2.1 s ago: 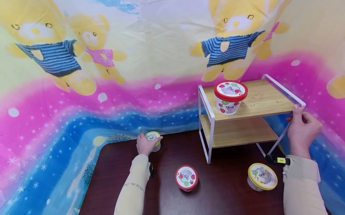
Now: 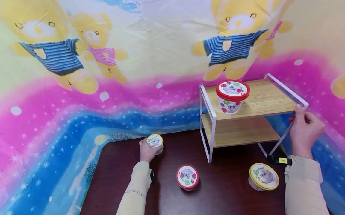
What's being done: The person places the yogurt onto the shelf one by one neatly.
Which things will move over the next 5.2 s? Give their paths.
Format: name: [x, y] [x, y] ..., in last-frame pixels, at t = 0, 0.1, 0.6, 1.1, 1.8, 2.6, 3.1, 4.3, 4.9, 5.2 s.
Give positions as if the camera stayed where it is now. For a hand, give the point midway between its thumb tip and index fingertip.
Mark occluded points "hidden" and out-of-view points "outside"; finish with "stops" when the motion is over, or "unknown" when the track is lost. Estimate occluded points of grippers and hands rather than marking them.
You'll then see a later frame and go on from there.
yogurt cup with yellow lid: [155, 143] [155, 143] [155, 143] [155, 143] [155, 140] [157, 139] [160, 137] [163, 137] [165, 136] [167, 135]
left hand: [156, 142] [156, 143] [155, 143] [156, 143] [156, 139] [158, 138] [161, 137] [166, 136] [167, 135] [168, 135]

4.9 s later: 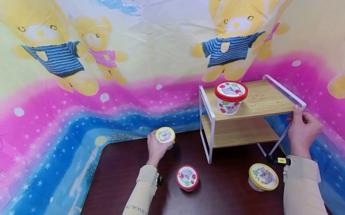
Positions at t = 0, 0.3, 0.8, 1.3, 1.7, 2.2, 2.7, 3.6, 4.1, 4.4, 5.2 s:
yogurt cup with yellow lid: [165, 137] [167, 136] [167, 135] [167, 135] [169, 135] [172, 134] [172, 133] [175, 133] [177, 134] [179, 134] [184, 138]
left hand: [167, 136] [168, 135] [169, 134] [169, 134] [171, 134] [174, 133] [174, 132] [177, 132] [179, 133] [181, 133] [187, 137]
right hand: [298, 108] [298, 108] [297, 109] [297, 110] [297, 110] [296, 111] [298, 115] stops

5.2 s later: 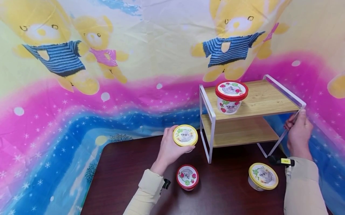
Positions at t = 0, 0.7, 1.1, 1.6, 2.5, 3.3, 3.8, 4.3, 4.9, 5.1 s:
yogurt cup with yellow lid: [185, 137] [191, 140] [194, 142] [198, 144] [204, 147] [212, 151] [219, 154] [224, 155] [230, 157] [232, 157]
left hand: [187, 136] [194, 139] [197, 141] [200, 142] [207, 145] [214, 149] [222, 153] [228, 154] [234, 156] [235, 156]

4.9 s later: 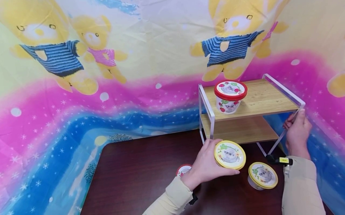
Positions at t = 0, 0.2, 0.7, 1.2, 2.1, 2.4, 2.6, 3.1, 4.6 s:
yogurt cup with yellow lid: [230, 156] [231, 157] [234, 157] [236, 156] [237, 152] [238, 151] [239, 150] [241, 147] [240, 138]
left hand: [233, 155] [235, 156] [237, 156] [239, 155] [240, 150] [240, 148] [242, 148] [243, 144] [242, 135]

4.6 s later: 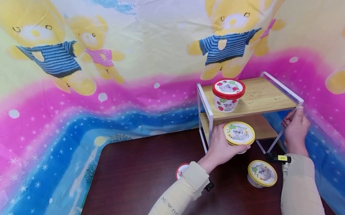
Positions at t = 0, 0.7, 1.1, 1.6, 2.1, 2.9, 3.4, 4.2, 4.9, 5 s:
yogurt cup with yellow lid: [239, 136] [237, 132] [235, 131] [232, 129] [230, 128] [228, 126] stops
left hand: [240, 133] [238, 131] [236, 129] [232, 127] [231, 124] [229, 123] [234, 123] [238, 127] [242, 133] [241, 134]

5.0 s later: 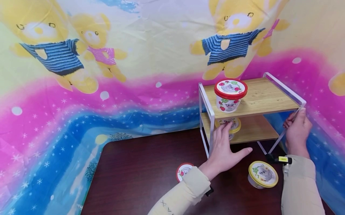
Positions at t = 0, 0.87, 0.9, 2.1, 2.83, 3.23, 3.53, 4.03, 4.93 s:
left hand: [243, 135] [231, 135] [231, 135] [214, 121] [214, 120] [216, 122] stops

